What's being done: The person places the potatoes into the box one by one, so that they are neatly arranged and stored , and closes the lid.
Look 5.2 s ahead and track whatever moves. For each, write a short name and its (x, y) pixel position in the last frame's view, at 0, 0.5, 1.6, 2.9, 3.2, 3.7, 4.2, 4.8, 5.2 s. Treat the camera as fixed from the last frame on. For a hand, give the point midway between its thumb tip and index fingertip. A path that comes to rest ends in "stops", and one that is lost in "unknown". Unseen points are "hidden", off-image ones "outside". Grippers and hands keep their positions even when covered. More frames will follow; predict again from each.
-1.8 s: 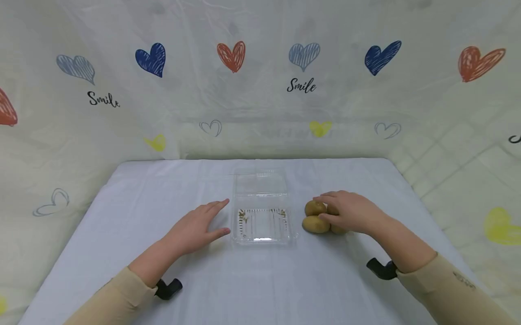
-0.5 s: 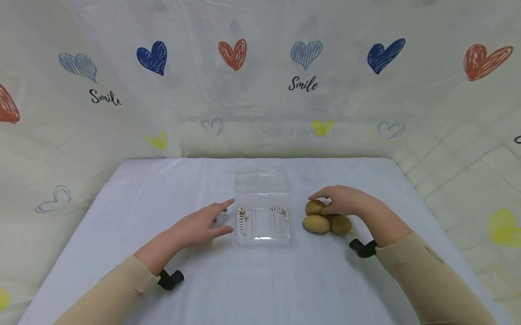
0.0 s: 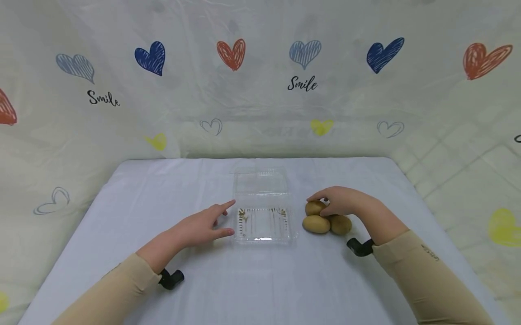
round brown potato: (315, 209) (316, 209) (314, 202) (281, 201) (270, 206) (256, 220) (250, 230) stops
right hand: (322, 208) (323, 208) (321, 202) (287, 203) (277, 208) (263, 221) (256, 232) (254, 232) (258, 221)

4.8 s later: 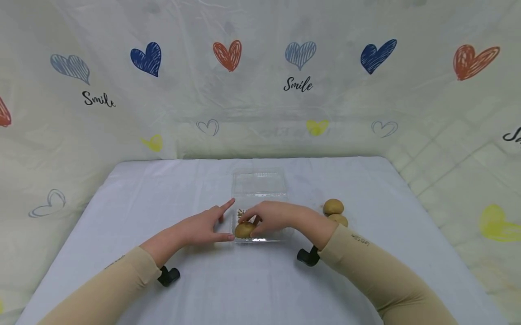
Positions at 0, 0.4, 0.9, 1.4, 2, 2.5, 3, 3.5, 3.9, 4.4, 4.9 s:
oval yellowish potato: (311, 222) (311, 222) (311, 222) (311, 222) (311, 222) (311, 220) (310, 214) (299, 208) (282, 211) (273, 222) (270, 232)
right hand: (252, 231) (256, 221) (270, 211) (303, 210) (318, 220) (318, 224) (317, 216) (304, 210) (288, 214) (279, 225) (275, 233)

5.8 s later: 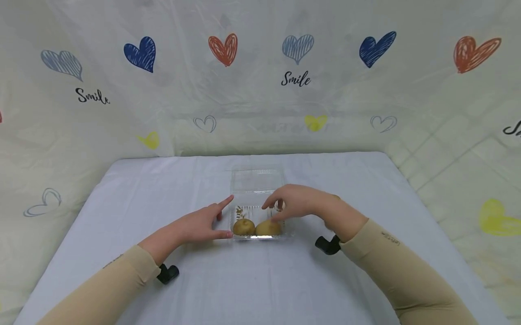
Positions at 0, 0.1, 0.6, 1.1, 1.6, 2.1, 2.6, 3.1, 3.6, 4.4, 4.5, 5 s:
round brown potato: (332, 201) (332, 201) (332, 201) (332, 201) (330, 203) (330, 204) (328, 199) (315, 193) (284, 195) (260, 209) (260, 210) (259, 214)
right hand: (275, 217) (277, 214) (300, 204) (327, 201) (334, 202) (335, 202) (333, 198) (318, 195) (287, 198) (263, 212) stops

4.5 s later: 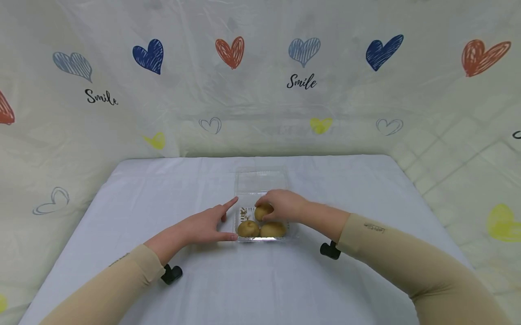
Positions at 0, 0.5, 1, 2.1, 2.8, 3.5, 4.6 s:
round brown potato: (265, 212) (264, 216) (265, 214) (251, 213) stops
right hand: (267, 216) (266, 217) (273, 214) (261, 212) (268, 207) (296, 201) (347, 219)

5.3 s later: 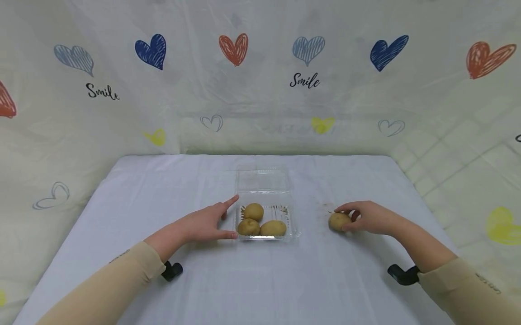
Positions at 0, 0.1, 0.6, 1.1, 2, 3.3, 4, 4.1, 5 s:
round brown potato: (339, 221) (339, 222) (331, 213) (311, 201) (276, 210) (269, 212) stops
right hand: (345, 222) (345, 222) (338, 214) (317, 203) (281, 213) (277, 211) (283, 202) (284, 200) (306, 192)

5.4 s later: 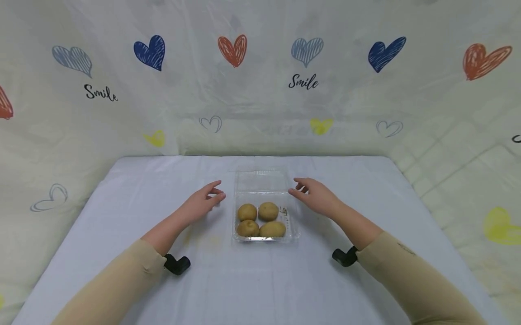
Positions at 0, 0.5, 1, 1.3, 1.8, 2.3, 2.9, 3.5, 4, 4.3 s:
clear plastic hinged box lid: (261, 181) (261, 181) (261, 181) (262, 181) (264, 178) (264, 167) (265, 173) (265, 191) (265, 202) (265, 207)
left hand: (230, 189) (235, 185) (242, 186) (242, 186) (244, 186) (242, 181) (240, 180) (238, 192) (237, 203) (238, 209)
right hand: (299, 186) (296, 185) (296, 187) (296, 187) (298, 186) (300, 181) (303, 184) (305, 197) (307, 206) (307, 209)

